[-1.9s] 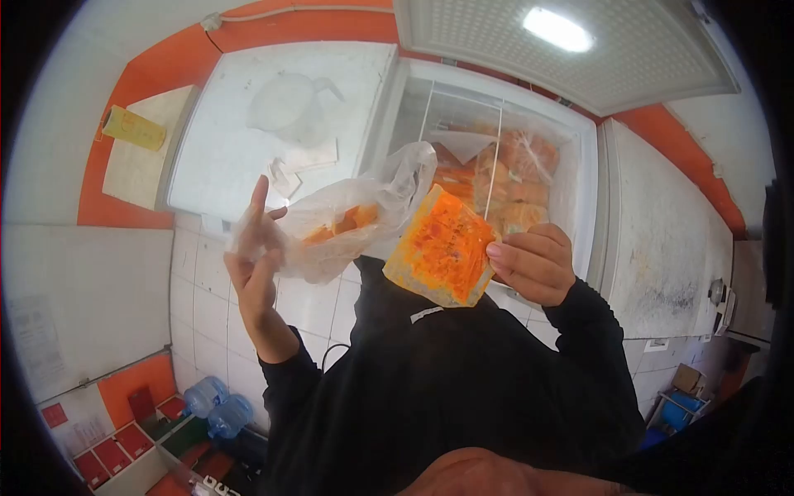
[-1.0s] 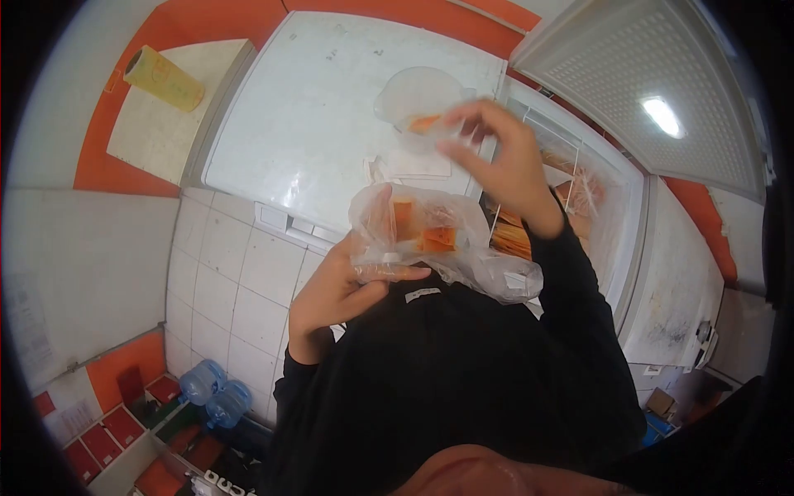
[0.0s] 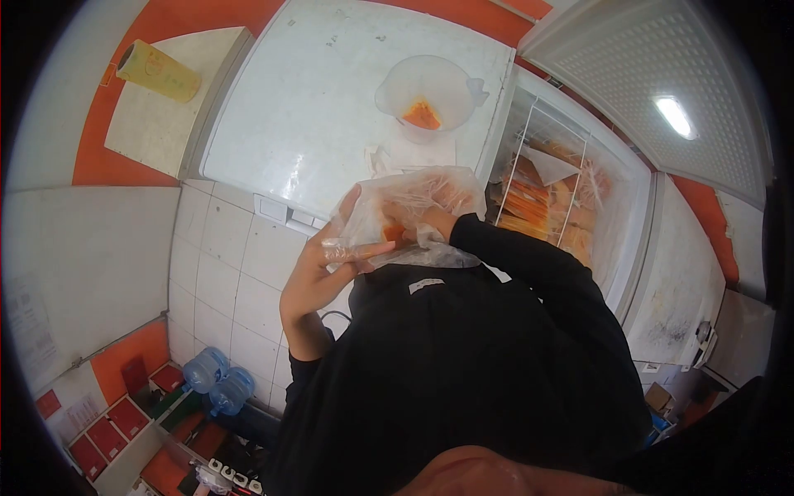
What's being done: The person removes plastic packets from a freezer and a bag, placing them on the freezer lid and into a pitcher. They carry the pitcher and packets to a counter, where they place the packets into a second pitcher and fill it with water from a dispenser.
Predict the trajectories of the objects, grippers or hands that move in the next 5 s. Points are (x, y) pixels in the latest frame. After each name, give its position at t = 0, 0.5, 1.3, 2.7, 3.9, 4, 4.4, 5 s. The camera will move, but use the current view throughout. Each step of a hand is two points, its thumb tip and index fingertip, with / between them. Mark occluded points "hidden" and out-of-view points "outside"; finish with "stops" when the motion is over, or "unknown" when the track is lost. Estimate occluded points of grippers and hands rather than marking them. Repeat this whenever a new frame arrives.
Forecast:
translucent plastic bag with a few packets: (407, 218) (407, 224) (411, 227) (426, 231) (402, 223) (398, 225) (414, 226) (423, 217)
orange sauce packet: hidden (429, 207) (425, 202) (419, 193) (406, 106) (406, 106) (406, 106) hidden
orange sauce packet: hidden hidden hidden hidden hidden hidden (456, 99) (418, 108)
left hand: (350, 268)/(386, 246) (371, 245)/(379, 205) (396, 221)/(399, 199) (411, 211)/(410, 214) (290, 277)/(386, 219) (281, 283)/(389, 218) (302, 289)/(401, 223) (344, 271)/(441, 237)
right hand: (405, 231)/(402, 222) (457, 214)/(457, 190) (450, 202)/(449, 181) (440, 200)/(423, 181) (405, 215)/(400, 210) (411, 225)/(403, 219) (475, 123)/(479, 115) (455, 207)/(447, 191)

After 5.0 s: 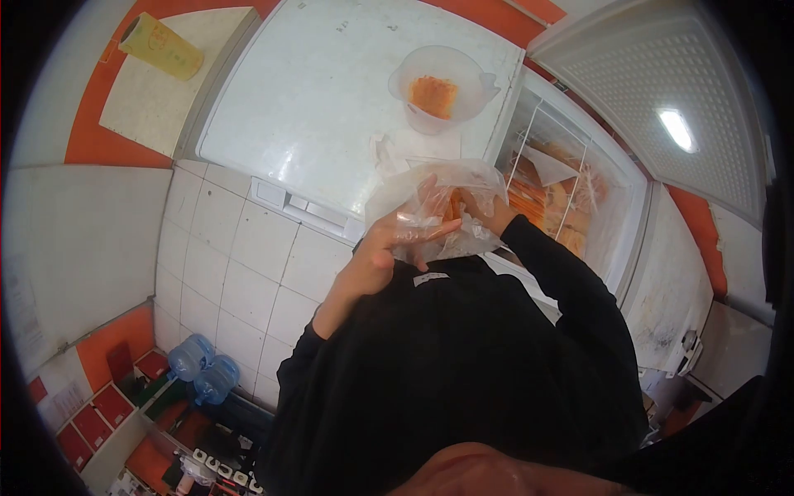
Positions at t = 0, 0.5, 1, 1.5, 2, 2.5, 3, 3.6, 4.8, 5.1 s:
translucent plastic bag with a few packets: (432, 208) (443, 203) (434, 205) (444, 202) (437, 204) (411, 207) (384, 201) (367, 201) (390, 170) (403, 179)
orange sauce packet: hidden hidden (431, 206) (480, 79) (466, 86) (476, 167) (451, 193) (445, 212) (432, 233) (433, 258)
left hand: (364, 257)/(455, 229) (350, 235)/(438, 199) (326, 237)/(428, 195) (303, 246)/(427, 204) (305, 246)/(408, 203) (302, 234)/(404, 204) (303, 232)/(394, 203) (304, 228)/(389, 185) (301, 226)/(400, 187) (296, 232)/(400, 199)
right hand: (459, 201)/(451, 184) (441, 192)/(432, 175) (446, 208)/(448, 200) (508, 80)/(513, 81) (504, 95)/(507, 88) (524, 212)/(537, 224) (519, 214)/(540, 200) (515, 238)/(545, 223) (513, 281)/(522, 288) (524, 314)/(532, 319)

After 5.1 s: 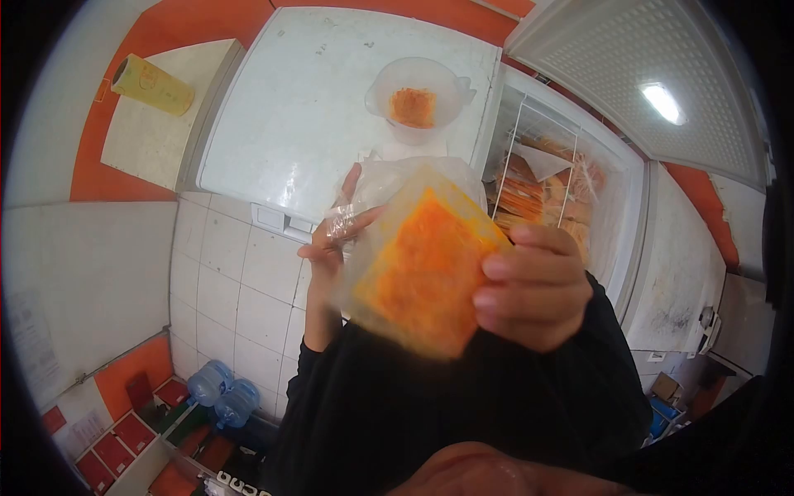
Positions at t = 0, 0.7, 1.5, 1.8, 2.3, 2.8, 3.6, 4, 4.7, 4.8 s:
translucent plastic bag with a few packets: (387, 192) (357, 206) (405, 203) (402, 216) (549, 191) (615, 224) (582, 244) stops
translucent plastic bag full of packets: hidden hidden (582, 180) (582, 180) (582, 180) (582, 180) (580, 186) (605, 201) (630, 258) (626, 260)
orange sauce packet: (422, 264) (469, 251) (412, 109) stops
left hand: (285, 251)/(380, 211) (287, 260)/(387, 209) (301, 234)/(383, 198) (360, 222)/(412, 196) (449, 281)/(457, 261) (480, 324)/(495, 315) (492, 334)/(484, 327) (528, 291)/(521, 281) (647, 312)/(646, 267) (643, 321)/(644, 272)
right hand: (487, 307)/(496, 311) (522, 335)/(543, 325) (450, 253)/(435, 186) (448, 238)/(436, 215) (597, 229)/(587, 222) (636, 246)/(630, 241) (582, 193)/(585, 187) (629, 202)/(623, 197) (664, 288)/(661, 278) (662, 288)/(658, 278)

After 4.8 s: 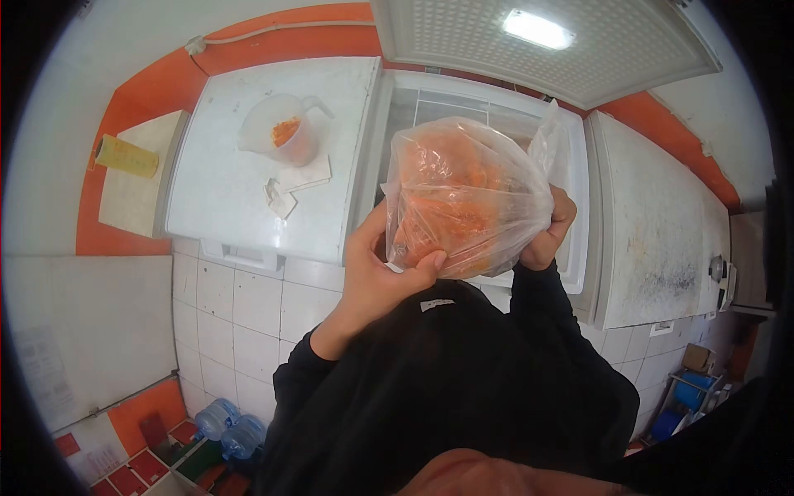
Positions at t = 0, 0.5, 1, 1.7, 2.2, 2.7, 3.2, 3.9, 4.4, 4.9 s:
translucent plastic bag full of packets: (462, 198) (328, 203) (287, 225) (268, 216) (248, 218) (231, 227) (264, 225) (211, 223) stops
orange sauce packet: hidden hidden hidden hidden hidden hidden (291, 215) (248, 230) (236, 237) (232, 241)
left hand: (441, 256)/(425, 193) (266, 234)/(238, 222) (262, 239)/(265, 227) (231, 221)/(227, 210) (202, 226)/(195, 220) (194, 247)/(158, 219) (195, 249)/(165, 214) (163, 244)/(159, 212) (152, 245)/(158, 210) (149, 254)/(160, 214)
right hand: (519, 215)/(515, 206) (338, 214)/(340, 203) (280, 233)/(271, 222) (287, 219)/(279, 214) (255, 226)/(247, 210) (228, 236)/(239, 235) (274, 222)/(278, 217) (239, 228)/(228, 228) (218, 234)/(209, 237) (213, 238)/(202, 244)

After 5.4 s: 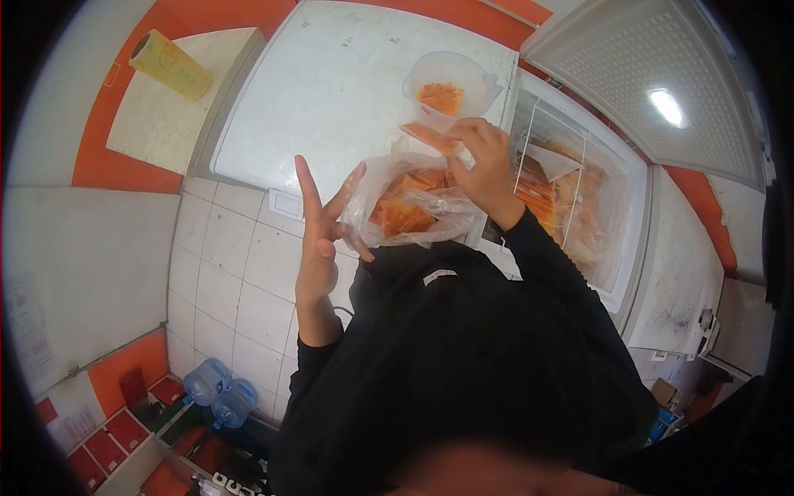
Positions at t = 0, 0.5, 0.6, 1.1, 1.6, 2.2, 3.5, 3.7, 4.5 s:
translucent plastic bag full of packets: (409, 205) (409, 200) (408, 198) (399, 197) (392, 198) (361, 195) (368, 189) (382, 178) (404, 189)
orange sauce packet: (431, 138) (332, 127) stops
orange sauce packet: hidden hidden hidden (404, 199) (364, 103) (368, 123) stops
left hand: (322, 247)/(297, 159) (322, 254)/(300, 157) (318, 254)/(299, 160) (328, 232)/(304, 157) (350, 199)/(348, 176) (286, 251)/(297, 174) (284, 267)/(287, 168) (287, 259)/(292, 152) (307, 263)/(309, 161)
right hand: (457, 153)/(452, 143) (404, 220)/(393, 194) (409, 227)/(398, 198) (426, 202)/(416, 187) (374, 106)/(367, 93) (378, 158)/(371, 142) (382, 174)/(384, 164) (378, 211)/(381, 188) (403, 189)/(394, 158)

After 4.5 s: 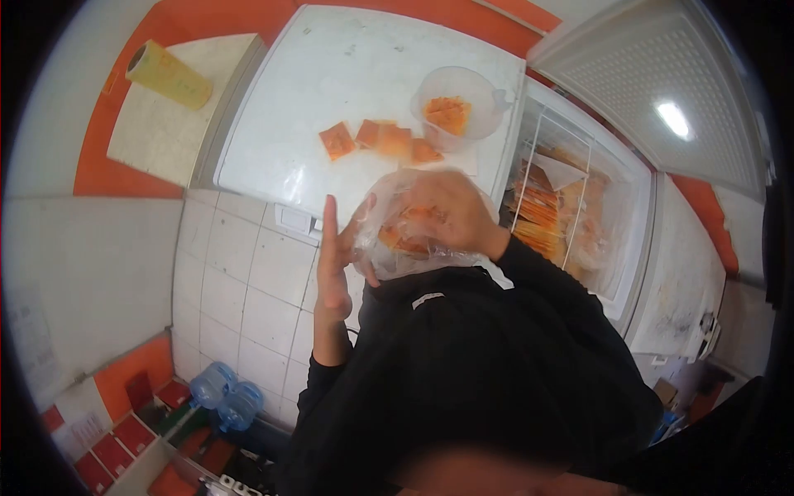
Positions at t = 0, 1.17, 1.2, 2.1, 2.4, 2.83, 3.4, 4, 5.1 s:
translucent plastic bag with a few packets: hidden (652, 216) (649, 217) (640, 267) (621, 260) (491, 230) (476, 237) (488, 223) (479, 218)
translucent plastic bag full of packets: (416, 226) (616, 252) (610, 250) hidden hidden hidden hidden hidden hidden
orange sauce packet: hidden hidden hidden hidden hidden hidden (451, 196) (457, 208) (502, 149)
left hand: (325, 311)/(319, 194) (653, 217)/(645, 191) (650, 223)/(644, 196) (679, 251)/(678, 243) (630, 276)/(604, 203) (469, 300)/(382, 201) (431, 299)/(371, 184) (437, 285)/(380, 177) (409, 272)/(363, 171)
right hand: (414, 221)/(405, 190) (620, 242)/(632, 232) (610, 246)/(624, 235) (637, 265)/(638, 248) (601, 284)/(634, 217) (499, 251)/(514, 189) (453, 204)/(451, 191) (461, 219)/(455, 205) (524, 140)/(515, 123)

